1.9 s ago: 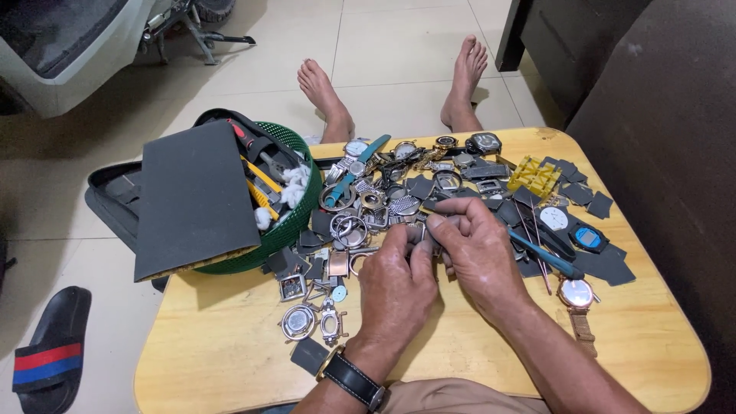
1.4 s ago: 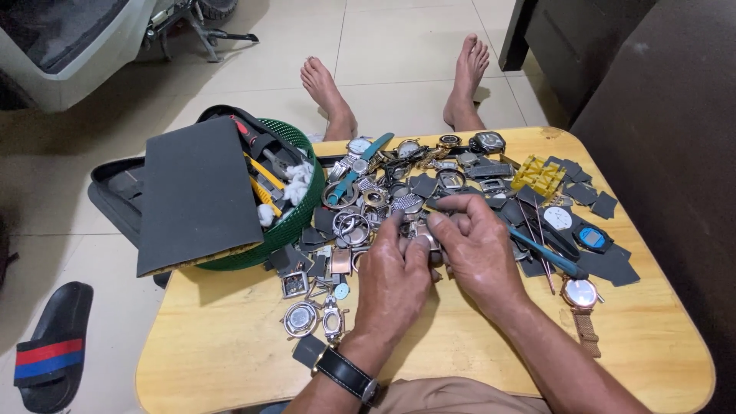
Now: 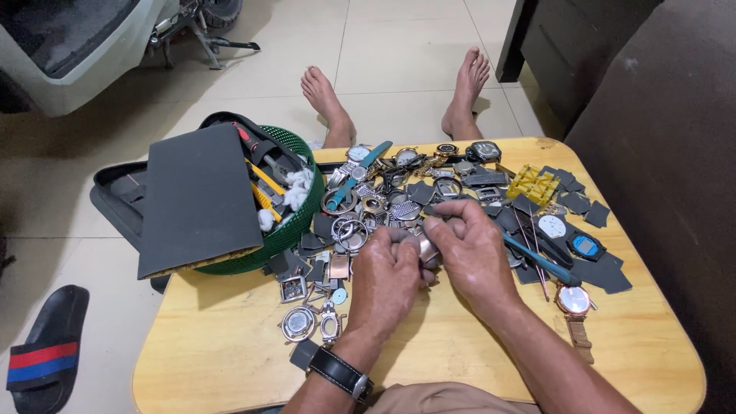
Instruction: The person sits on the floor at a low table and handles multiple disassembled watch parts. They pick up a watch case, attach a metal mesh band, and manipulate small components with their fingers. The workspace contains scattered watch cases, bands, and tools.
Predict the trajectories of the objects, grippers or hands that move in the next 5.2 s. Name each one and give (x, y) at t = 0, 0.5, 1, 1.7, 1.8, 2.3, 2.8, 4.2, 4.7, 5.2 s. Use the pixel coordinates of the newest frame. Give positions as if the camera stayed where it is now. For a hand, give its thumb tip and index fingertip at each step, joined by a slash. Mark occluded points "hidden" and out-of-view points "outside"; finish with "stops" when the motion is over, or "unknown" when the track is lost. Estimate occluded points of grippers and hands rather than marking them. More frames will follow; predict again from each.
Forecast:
rose-gold rectangular watch case: (427, 248) (430, 239) (429, 247) (419, 239) (417, 236) (417, 236) (418, 237) (419, 242) (401, 233) (397, 236)
teal-handled brush: (536, 258) (536, 258) (536, 258) (536, 258) (536, 258) (536, 258) (536, 258) (536, 258) (536, 258) (488, 229)
left hand: (411, 246)/(418, 243) (432, 250)/(426, 238) (420, 246)/(422, 241) (422, 251)/(413, 230) (415, 252)/(405, 231) (429, 259)/(428, 258) (431, 260)/(429, 259) (412, 243)/(415, 236) (395, 239)/(393, 226) (383, 232)/(399, 231)
right hand: (429, 224)/(432, 212) (439, 211)/(446, 204) (432, 222)/(439, 210) (426, 227)/(431, 213) (420, 237)/(427, 221) (426, 237)/(428, 228) (429, 230)/(430, 224) (425, 228)/(431, 218) (431, 260)/(428, 246) (498, 241)/(500, 222)

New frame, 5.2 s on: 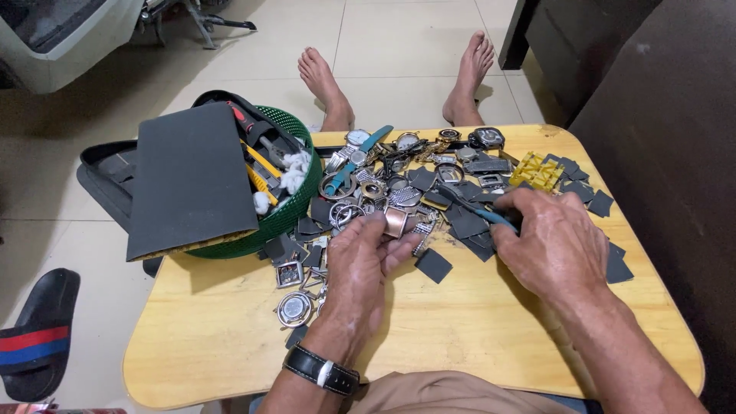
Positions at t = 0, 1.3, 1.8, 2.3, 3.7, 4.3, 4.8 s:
rose-gold rectangular watch case: (394, 222) (387, 217) (398, 219) (398, 217) (381, 215) (388, 222) (389, 216)
teal-handled brush: (489, 215) (444, 238) (443, 229) (441, 228) (438, 236) (434, 238) (431, 240)
left hand: (381, 218)/(397, 217) (382, 227)/(383, 201) (387, 231)/(386, 201) (389, 232)/(381, 198) (363, 206)/(380, 202) (370, 206)/(394, 210) (371, 201)/(397, 205)
right hand: (497, 228)/(500, 209) (459, 252)/(451, 239) (459, 245)/(454, 230) (453, 244)/(450, 229) (453, 255)/(448, 236) (448, 255)/(440, 236) (446, 258)/(436, 242)

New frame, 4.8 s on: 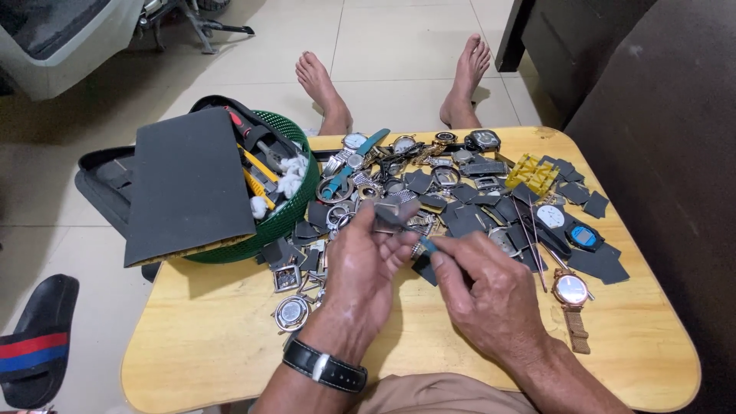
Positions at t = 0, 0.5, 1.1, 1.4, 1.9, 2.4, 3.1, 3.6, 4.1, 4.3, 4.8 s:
rose-gold rectangular watch case: (385, 220) (389, 224) (338, 219) (331, 227) (331, 228) (334, 228) (331, 229) (328, 234) stops
teal-handled brush: (427, 243) (439, 234) (495, 190) (481, 211) (510, 231) stops
silver square watch case: (286, 277) (286, 277) hidden hidden hidden hidden hidden hidden (286, 276) (290, 278) (301, 260)
left hand: (367, 205)/(393, 208) (381, 212)/(398, 210) (330, 211)/(334, 206) (321, 223)/(319, 211) (310, 223)/(315, 215) (354, 264)/(347, 253) (346, 258)/(349, 256) (309, 255)/(295, 256) (296, 281)/(270, 274) (290, 284)/(276, 281) (313, 264)/(303, 274)
right hand: (441, 261)/(432, 245) (454, 248)/(450, 236) (508, 196)/(504, 184) (475, 221)/(473, 215) (439, 272)/(442, 269) (427, 284)/(439, 275) (418, 256)/(420, 238) (420, 261)/(417, 242) stops

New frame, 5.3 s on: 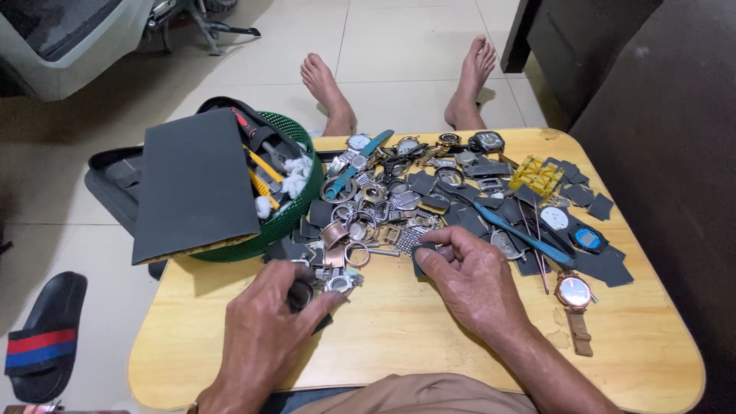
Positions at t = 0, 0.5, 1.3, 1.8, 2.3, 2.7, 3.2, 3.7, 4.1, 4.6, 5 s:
small dark sandpaper square: (420, 258) (418, 258) (425, 229) (422, 232) (421, 241) (412, 243) (408, 241) (408, 241) (416, 238) stops
silver oval watch case: (339, 283) (346, 274) (387, 240) (409, 227) (411, 232) (404, 228) (402, 227) (405, 225) (411, 241) (421, 248) (429, 253)
left hand: (335, 300)/(311, 286) (333, 276)/(321, 251) (375, 229)/(387, 230) (408, 236)/(431, 241) (413, 250)/(424, 257) (395, 237)/(413, 241) (393, 233)/(411, 240) (398, 234)/(413, 236) (402, 236)/(417, 232) (418, 241)/(424, 245) (417, 248)/(428, 232)
right hand: (423, 258)/(421, 245) (421, 260)/(421, 244) (435, 226)/(424, 212) (426, 229)/(421, 221) (425, 237)/(417, 221) (420, 240)/(411, 219) (414, 239)/(412, 219) (414, 235)/(409, 227) (420, 225)/(419, 211) (426, 227)/(422, 215) (426, 230)/(421, 222)

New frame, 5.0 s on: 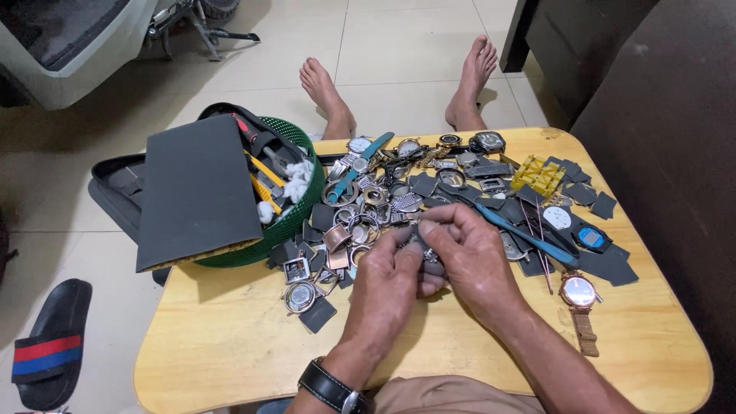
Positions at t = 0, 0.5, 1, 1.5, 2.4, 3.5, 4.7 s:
silver oval watch case: (429, 253) (409, 240) (408, 232) (409, 238) (406, 235) (409, 234) (417, 239)
left hand: (416, 248)/(427, 232) (414, 255)/(415, 231) (406, 253)/(398, 220) (410, 251)/(421, 234) (409, 248)/(413, 228) (411, 250)/(408, 238) (407, 245)/(404, 242)

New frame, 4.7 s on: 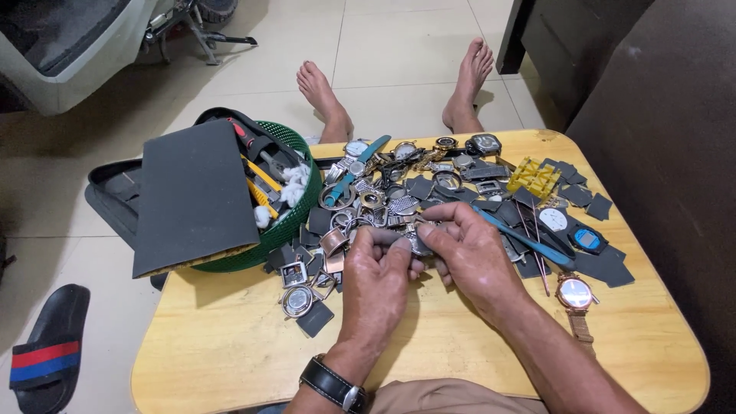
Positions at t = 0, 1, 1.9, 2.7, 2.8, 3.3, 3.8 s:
silver oval watch case: (417, 240) (421, 252) (426, 241) (430, 244) stops
left hand: (408, 246)/(404, 243) (406, 246)/(405, 240) (415, 242)/(414, 236) (420, 242)/(418, 234) (418, 243)/(413, 232) (425, 248)/(421, 239) (418, 235)/(423, 237)
right hand: (423, 232)/(422, 218) (414, 234)/(414, 227) (430, 213)/(431, 208) (432, 213)/(436, 205) (429, 217)/(435, 205) (431, 220)/(437, 209) (431, 220)/(429, 209)

